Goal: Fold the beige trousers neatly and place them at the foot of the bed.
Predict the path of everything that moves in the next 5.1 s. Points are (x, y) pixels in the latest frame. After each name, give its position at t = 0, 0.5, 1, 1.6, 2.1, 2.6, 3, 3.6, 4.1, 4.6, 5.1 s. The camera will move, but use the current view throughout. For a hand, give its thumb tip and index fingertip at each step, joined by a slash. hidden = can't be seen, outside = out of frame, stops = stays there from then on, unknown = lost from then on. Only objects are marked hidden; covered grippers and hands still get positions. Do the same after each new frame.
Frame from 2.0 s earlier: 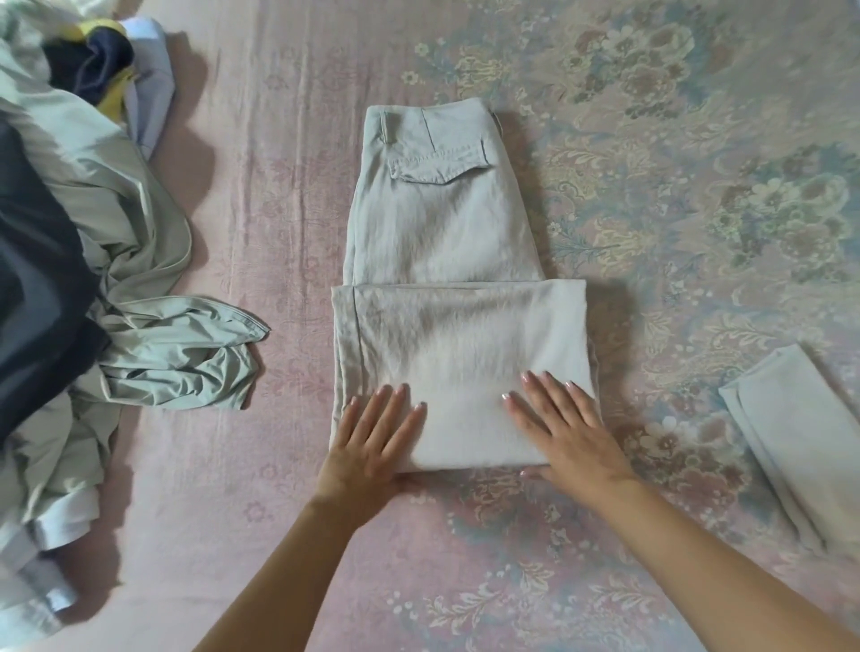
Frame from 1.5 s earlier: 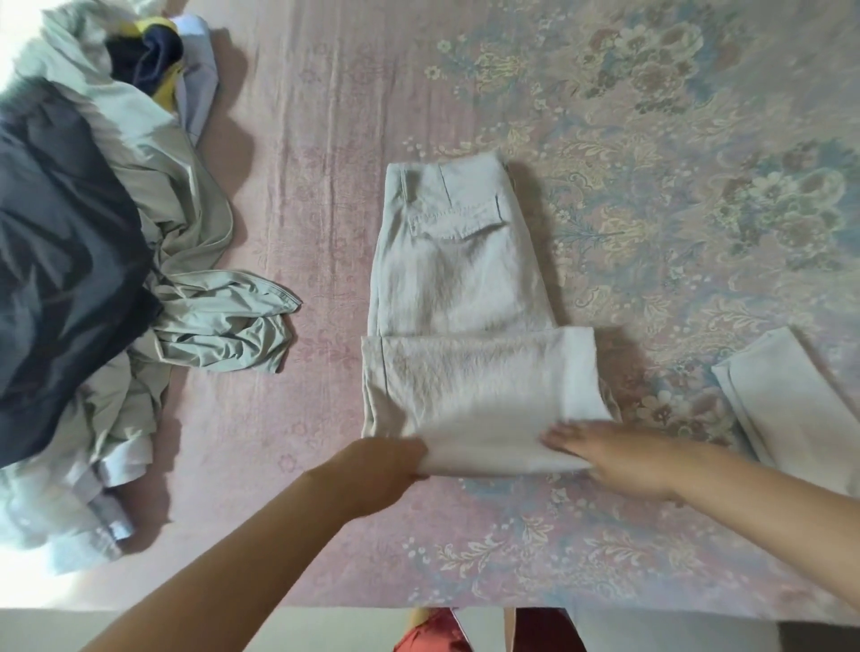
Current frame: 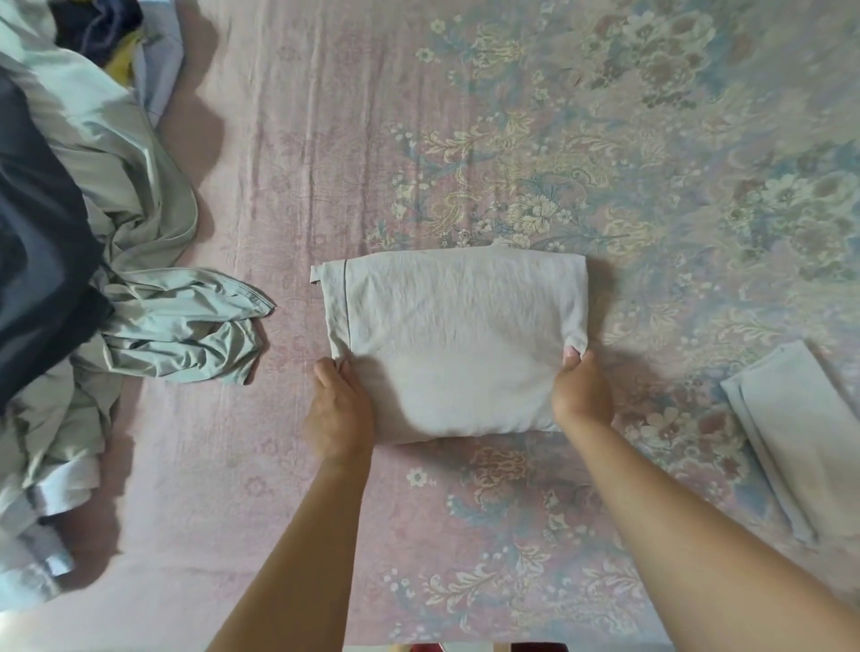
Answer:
beige trousers: (460, 344) (462, 336) (470, 332) outside outside (744, 505) (767, 499) (767, 499) (737, 488) (698, 507) (657, 431)
small folded tan garment: (801, 438) (801, 438) (801, 438) (801, 438) (801, 438) (801, 438) (761, 414) (822, 483) outside stops
left hand: (336, 368)/(327, 370) (458, 435)/(443, 359) (398, 409)/(437, 378) (786, 295)/outside outside (670, 498)/(678, 444) (709, 518)/(712, 457) (842, 580)/outside (646, 616)/(709, 538) (654, 518)/(687, 536) (665, 558)/(682, 488)
right hand: (581, 349)/(584, 358) (464, 413)/(481, 347) (508, 405)/(499, 375) outside outside (680, 527)/(715, 475) (809, 459)/(854, 424) outside (774, 518)/(792, 471) (738, 528)/(757, 499) (667, 560)/(727, 497)

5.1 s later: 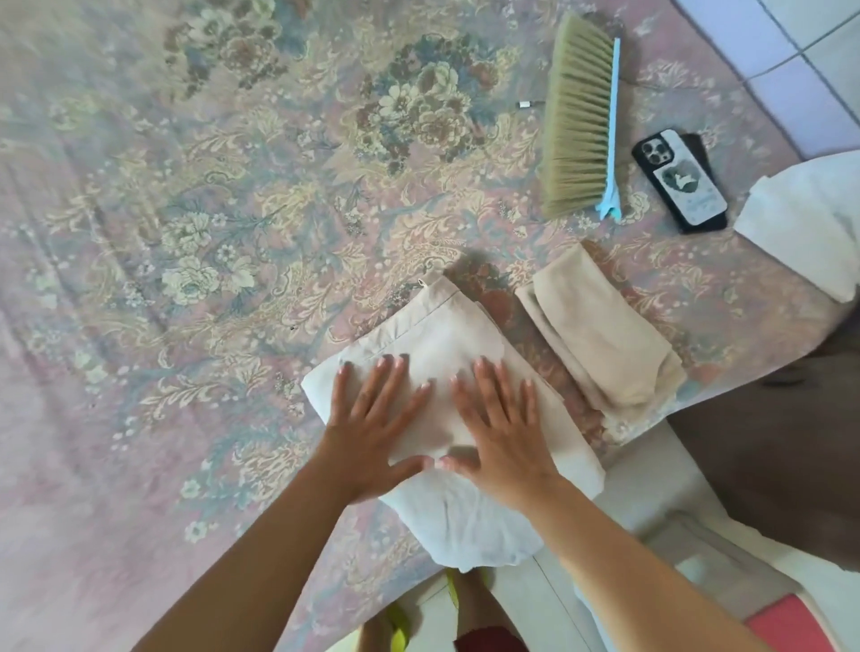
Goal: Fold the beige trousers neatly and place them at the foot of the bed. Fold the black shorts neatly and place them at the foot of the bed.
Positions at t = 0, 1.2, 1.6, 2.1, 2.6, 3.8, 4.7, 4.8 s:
left hand: (429, 458)/(425, 391) outside outside outside outside unknown
right hand: (441, 457)/(458, 376) outside outside outside outside unknown

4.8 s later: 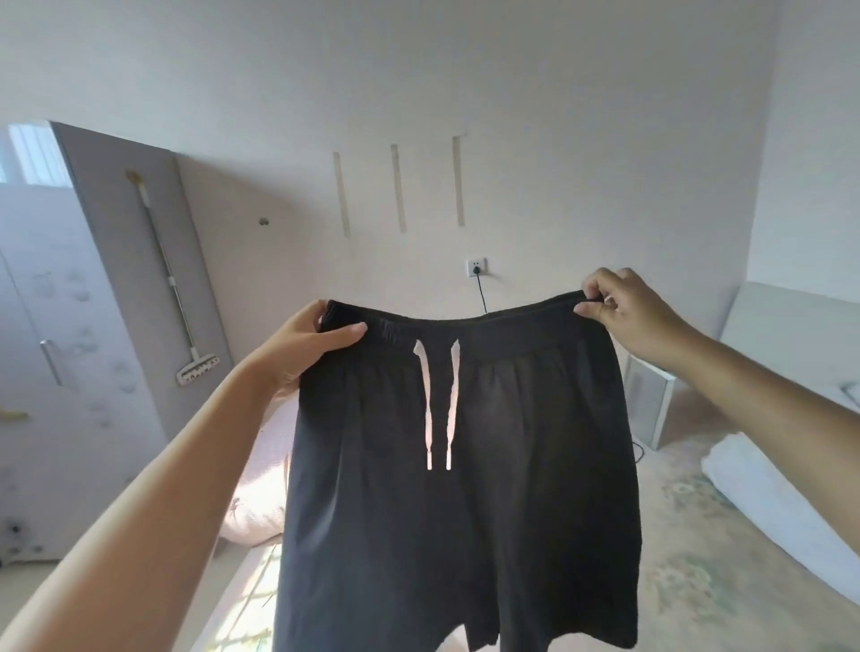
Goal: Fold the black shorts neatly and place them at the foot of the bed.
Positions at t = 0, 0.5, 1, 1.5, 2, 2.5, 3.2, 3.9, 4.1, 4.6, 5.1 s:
black drawstring shorts: (464, 470) (515, 465) (506, 421) (500, 432) (472, 470) (514, 474) (488, 481) (523, 550) (546, 572) (580, 609) outside
left hand: (365, 330)/(363, 326) (376, 305)/(381, 314) (371, 271)/(368, 272) (354, 277)/(358, 297) (353, 330)/(341, 358) (442, 292)/(498, 339) (457, 338)/(449, 330) (499, 471)/(491, 442) (521, 505)/(509, 471) outside outside
right hand: (578, 305)/(591, 302) (578, 292)/(600, 270) (610, 247)/(633, 235) (585, 257)/(568, 264) (542, 328)/(539, 340) (459, 330)/(459, 352) (534, 319)/(525, 315) (566, 462)/(566, 442) (585, 502)/(577, 484) outside/(636, 651) outside

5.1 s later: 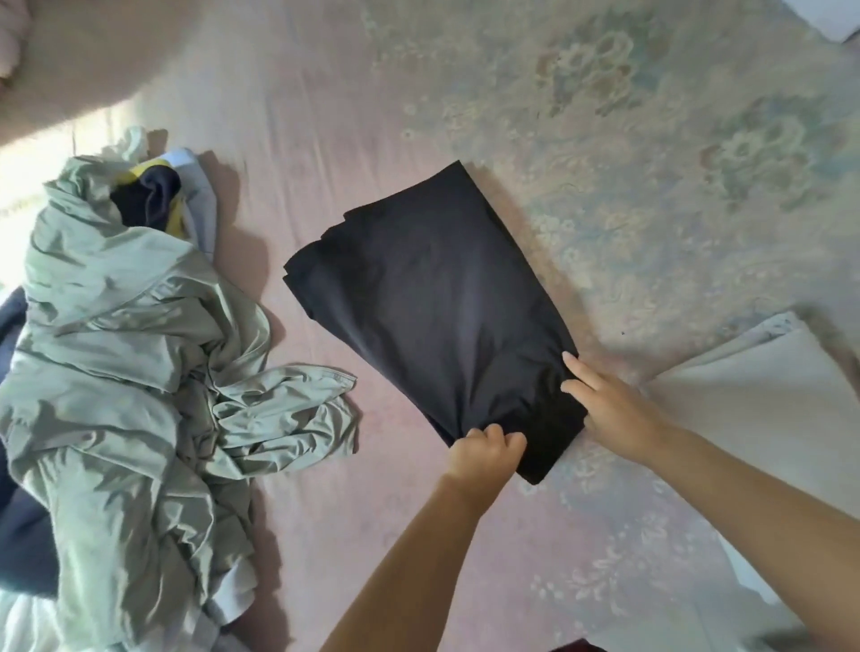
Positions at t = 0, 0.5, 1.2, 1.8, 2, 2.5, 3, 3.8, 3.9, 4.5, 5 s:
black drawstring shorts: (443, 316) (458, 341) (454, 263) (445, 298) (448, 293) (447, 293) (493, 371) (507, 355) (506, 362) (506, 354) (513, 394)
left hand: (511, 521)/(506, 491) (390, 427)/(416, 363) (371, 374)/(381, 356) (379, 359)/(366, 375) (378, 364)/(354, 367) (377, 415)/(389, 391) (451, 514)/(484, 446) (421, 372)/(420, 400) (420, 387)/(411, 409) (424, 439)/(440, 416) (427, 364)/(430, 369)
right hand: (592, 402)/(562, 376) (568, 389)/(573, 376) (516, 378)/(498, 334) (509, 305)/(512, 305) (442, 379)/(435, 361) (452, 390)/(412, 367) (588, 483)/(539, 461) (587, 408)/(574, 430) (586, 416)/(576, 440) (576, 454)/(544, 409) (587, 364)/(587, 363)

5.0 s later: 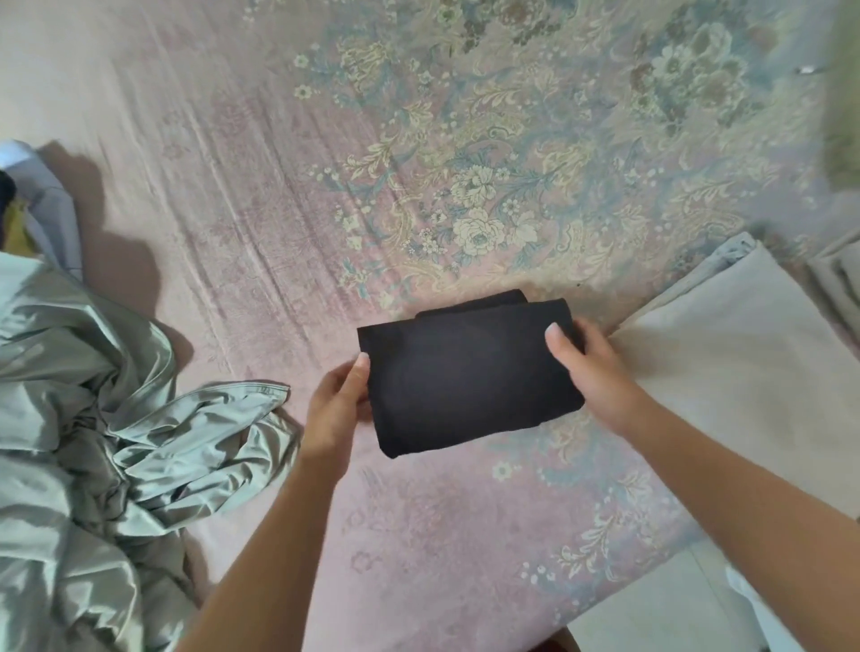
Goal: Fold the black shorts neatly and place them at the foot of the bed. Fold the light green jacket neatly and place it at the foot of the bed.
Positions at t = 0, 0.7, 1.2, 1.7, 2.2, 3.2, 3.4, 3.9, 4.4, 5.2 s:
black drawstring shorts: (470, 374) (456, 364) (458, 356) (456, 360) (467, 341) (770, 388) (812, 390) (766, 352) stops
light green jacket: (94, 450) (94, 450) (94, 450) (94, 450) (94, 450) (94, 450) (94, 450) (94, 450) (94, 450) (151, 404)
left hand: (367, 358)/(374, 362) (365, 363)/(353, 372) (469, 359)/(459, 312) (497, 449)/(466, 356) (431, 388)/(469, 321) (680, 409)/(757, 399) (750, 408)/(820, 359) (703, 404)/(731, 360) (276, 625)/(253, 569) (281, 625)/(243, 563)
right hand: (545, 325)/(545, 323) (546, 299)/(545, 325) (460, 412)/(463, 317) (507, 446)/(496, 346) (530, 371)/(516, 340) (740, 513)/(768, 450) (760, 477)/(826, 411) (787, 441)/(823, 387) (360, 525)/(326, 456) (302, 435)/(268, 413)

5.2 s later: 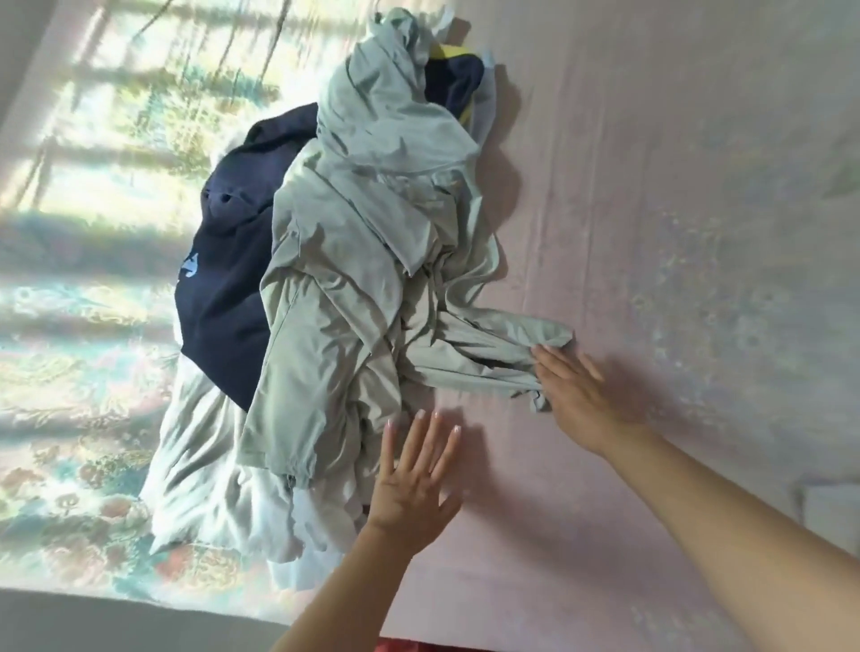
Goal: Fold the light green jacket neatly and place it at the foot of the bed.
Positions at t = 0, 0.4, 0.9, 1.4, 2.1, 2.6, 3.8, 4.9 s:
light green jacket: (370, 269) (425, 283) (428, 284) (425, 301) (439, 320) (436, 320) (629, 431) hidden
left hand: (462, 504)/(450, 440) (493, 390)/(494, 326) (502, 388)/(496, 316) (477, 467)/(505, 431) (508, 363)/(496, 317) (494, 363)/(491, 320) unknown
right hand: (550, 385)/(528, 350) (751, 481)/(723, 443) (615, 377)/(616, 333) (614, 354)/(631, 339) (571, 305)/(582, 270) (483, 153)/(491, 154) unknown

